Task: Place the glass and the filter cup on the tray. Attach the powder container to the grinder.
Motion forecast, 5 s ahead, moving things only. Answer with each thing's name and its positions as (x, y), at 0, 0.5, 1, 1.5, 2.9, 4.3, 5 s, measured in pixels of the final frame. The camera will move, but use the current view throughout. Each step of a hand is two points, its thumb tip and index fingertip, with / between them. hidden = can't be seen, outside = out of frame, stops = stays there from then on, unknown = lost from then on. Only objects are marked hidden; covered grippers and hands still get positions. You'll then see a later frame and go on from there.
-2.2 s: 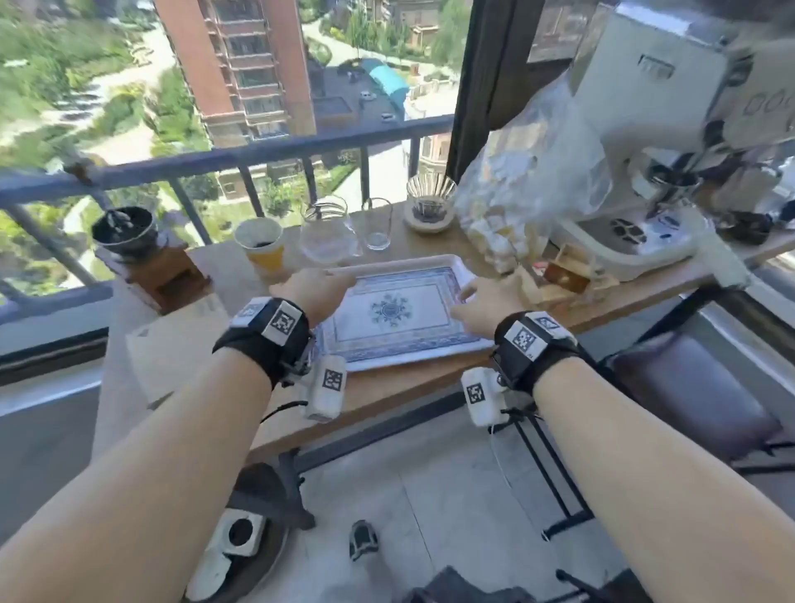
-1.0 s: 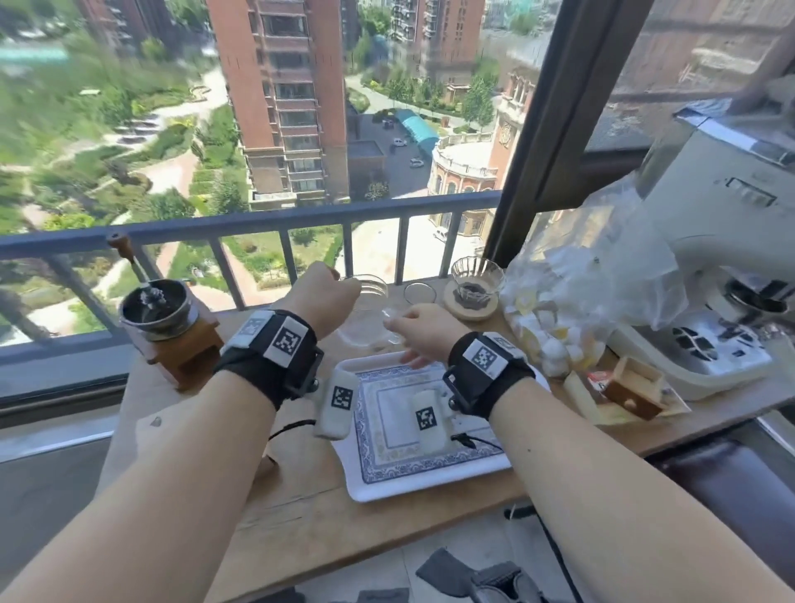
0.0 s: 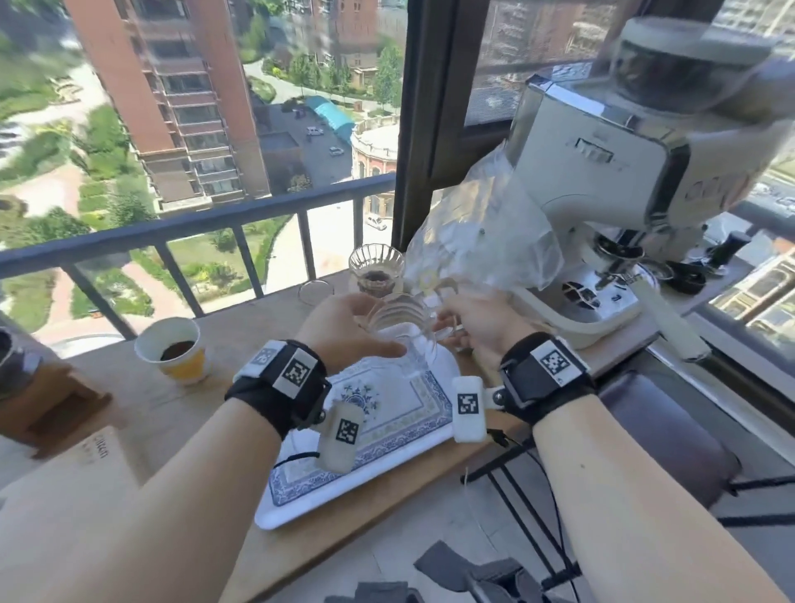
clear glass coffee server: (400, 326) (398, 363) (432, 390) (432, 390) (432, 390) hidden hidden
ribbed glass filter cup with wooden collar: (376, 272) (376, 272) (376, 272) (431, 324) (547, 350) (280, 364) (280, 364)
left hand: (408, 349)/(389, 303) (404, 381)/(376, 344) (418, 354)/(393, 336) (410, 329)/(411, 332) (507, 373)/(483, 326) outside outside
right hand: (442, 312)/(439, 315) (429, 351)/(428, 355) (421, 292)/(411, 291) (447, 325)/(439, 321) (529, 318)/(525, 325) outside/(45, 469) (34, 385)/(91, 376)

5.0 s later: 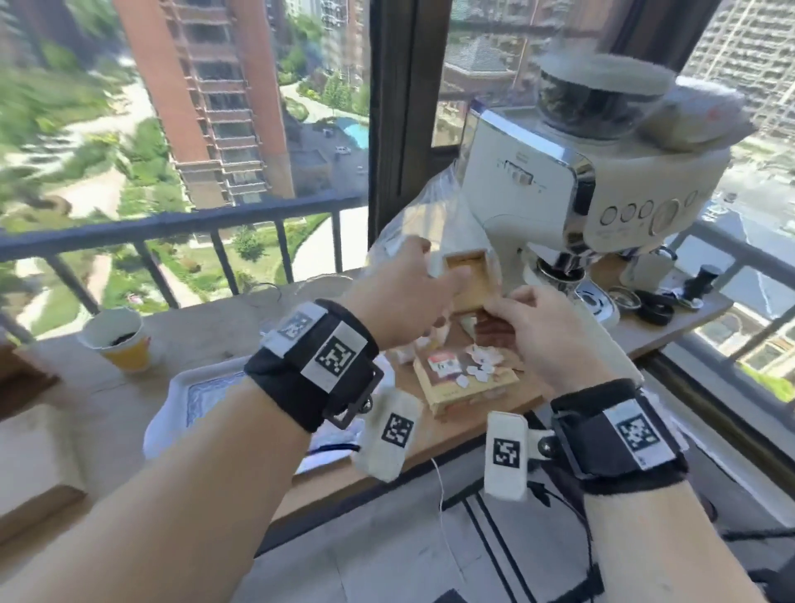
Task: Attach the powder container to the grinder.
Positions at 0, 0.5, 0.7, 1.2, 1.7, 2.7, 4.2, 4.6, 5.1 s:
small wooden powder drawer: (470, 281) (442, 247) (428, 258) (445, 304) (426, 342) (396, 323) (403, 410) (433, 425) (479, 388)
wooden hand coffee grinder: (17, 373) (17, 373) (17, 373) (17, 373) (386, 295) (367, 282) (387, 383) (457, 407) (600, 382)
left hand: (464, 266)/(431, 247) (412, 224)/(427, 214) (394, 236)/(408, 228) (386, 258)/(384, 265) (397, 331)/(358, 286) (374, 295)/(344, 293) (397, 389)/(367, 382) (426, 411)/(413, 359) (464, 370)/(459, 342)
right hand: (481, 298)/(491, 305) (464, 258)/(478, 257) (438, 279)/(459, 280) (473, 297)/(478, 298) (456, 343)/(458, 343) (419, 326)/(424, 324) (419, 421)/(412, 421) (460, 396)/(473, 402) (509, 363)/(501, 362)

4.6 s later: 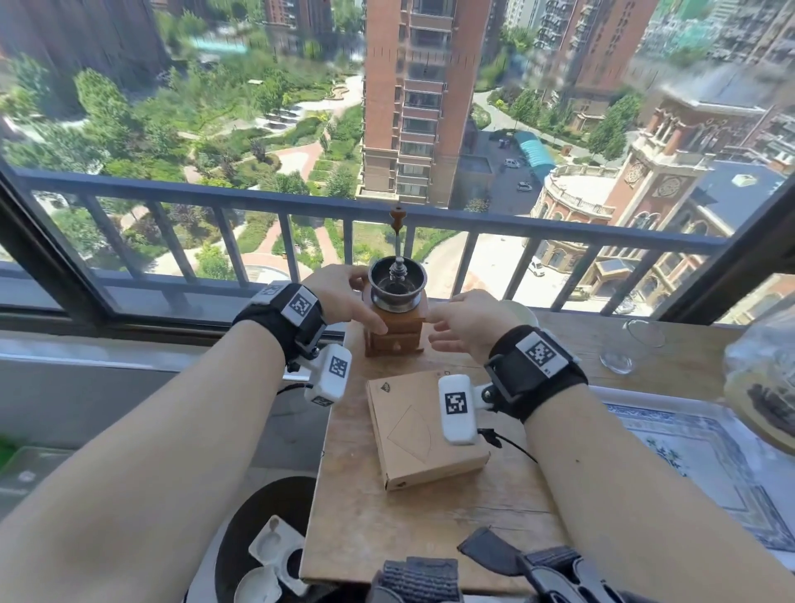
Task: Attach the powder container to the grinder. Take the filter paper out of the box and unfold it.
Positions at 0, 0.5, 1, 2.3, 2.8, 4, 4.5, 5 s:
small wooden powder drawer: (396, 342) (441, 306) (435, 271) hidden hidden hidden hidden hidden
wooden hand coffee grinder: (396, 305) (521, 265) (440, 160) stops
brown cardboard filter box: (422, 429) (422, 429) (422, 429) (416, 269) (406, 292) (410, 300) (423, 310) (440, 329)
left hand: (389, 329)/(380, 281) (427, 288)/(424, 262) (397, 230)/(388, 226) (419, 226)/(414, 216) (422, 244)/(420, 243) (411, 269)/(421, 243) (423, 267)/(425, 260) (446, 277)/(445, 274)
right hand: (423, 315)/(435, 320) (472, 281)/(466, 283) (468, 233)/(481, 259) (452, 266)/(465, 276) (441, 281)/(438, 242) (482, 257)/(456, 253) (451, 278)/(452, 268) (461, 286)/(465, 285)

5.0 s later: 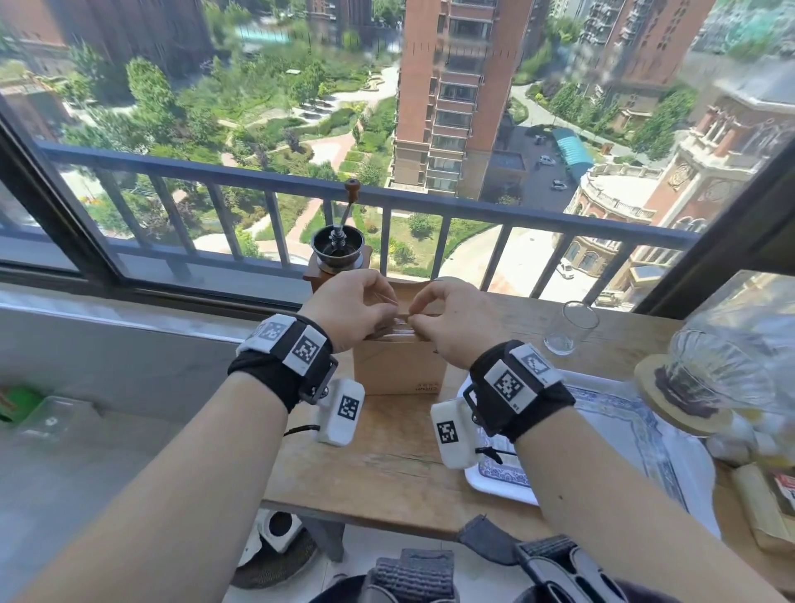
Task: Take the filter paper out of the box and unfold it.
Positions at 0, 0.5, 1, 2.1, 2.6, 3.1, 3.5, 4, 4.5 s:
brown cardboard filter box: (399, 354) (386, 345) (371, 340) (355, 324) (378, 338) (393, 338) (384, 339) (366, 321) (314, 308)
brown paper coffee filter: hidden (391, 299) (359, 290) (459, 363) (472, 395) stops
left hand: (397, 305)/(394, 301) (384, 293)/(381, 290) (361, 291)/(360, 288) (341, 259)/(342, 279) (325, 297)/(363, 290) (380, 325)/(386, 294) (379, 324)/(377, 298) (345, 295)/(356, 277) (320, 291)/(315, 285)
right hand: (408, 313)/(410, 313) (398, 284)/(404, 283) (386, 270)/(395, 262) (475, 349)/(477, 352) (420, 292)/(426, 288) (429, 312)/(429, 296) (418, 316)/(419, 296) (402, 285)/(402, 277) (353, 275)/(353, 262)

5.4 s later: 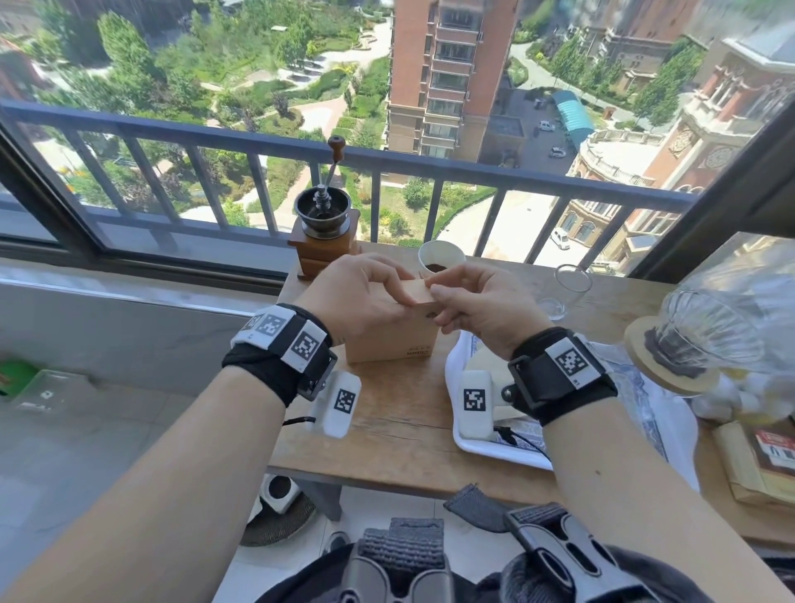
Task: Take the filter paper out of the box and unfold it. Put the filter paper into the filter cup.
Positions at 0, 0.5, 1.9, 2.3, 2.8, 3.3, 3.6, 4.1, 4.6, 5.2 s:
brown cardboard filter box: (391, 328) (644, 360) (686, 365) (669, 330) stops
brown paper coffee filter: (497, 379) (497, 379) (497, 379) (497, 379) (497, 379) (497, 379) (742, 395) outside outside outside
small clear drinking glass: (563, 291) (563, 291) (563, 291) (563, 291) (563, 291) (563, 291) outside outside outside (713, 461)
left hand: (416, 311)/(410, 309) (527, 319)/(530, 301) (552, 304)/(535, 302) (560, 272)/(543, 272) (593, 334)/(571, 357) (615, 411)/(608, 362) (691, 370)/(690, 345) (772, 243)/outside outside outside
right hand: (431, 291)/(428, 286) (542, 311)/(540, 305) (600, 349)/(613, 350) (581, 352)/(605, 349) (597, 362)/(602, 370) (668, 328)/(714, 297) outside outside outside outside

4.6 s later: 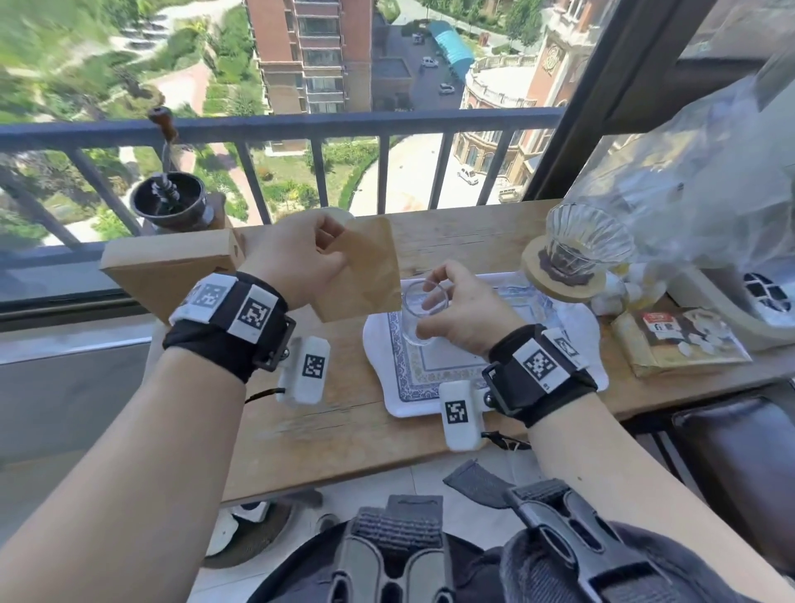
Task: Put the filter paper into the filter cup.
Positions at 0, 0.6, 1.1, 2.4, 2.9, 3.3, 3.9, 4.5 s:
brown paper coffee filter: (358, 267) (378, 265) (395, 360) (434, 344) (428, 338) (354, 336) (300, 368) (346, 349)
small clear drinking glass: (422, 312) (341, 499) stops
left hand: (346, 247)/(346, 234) (364, 231)/(366, 225) (409, 326)/(395, 314) (409, 350)/(419, 346) (394, 360)/(422, 339) (313, 358)/(329, 345) (271, 367)/(272, 379) (317, 326)/(309, 355)
right hand: (418, 332)/(424, 293) (401, 257)/(428, 254) (396, 297)/(409, 317) (421, 340)/(434, 340) (435, 347)/(443, 345) (377, 351)/(383, 347) (325, 331)/(340, 355) (383, 312)/(394, 343)

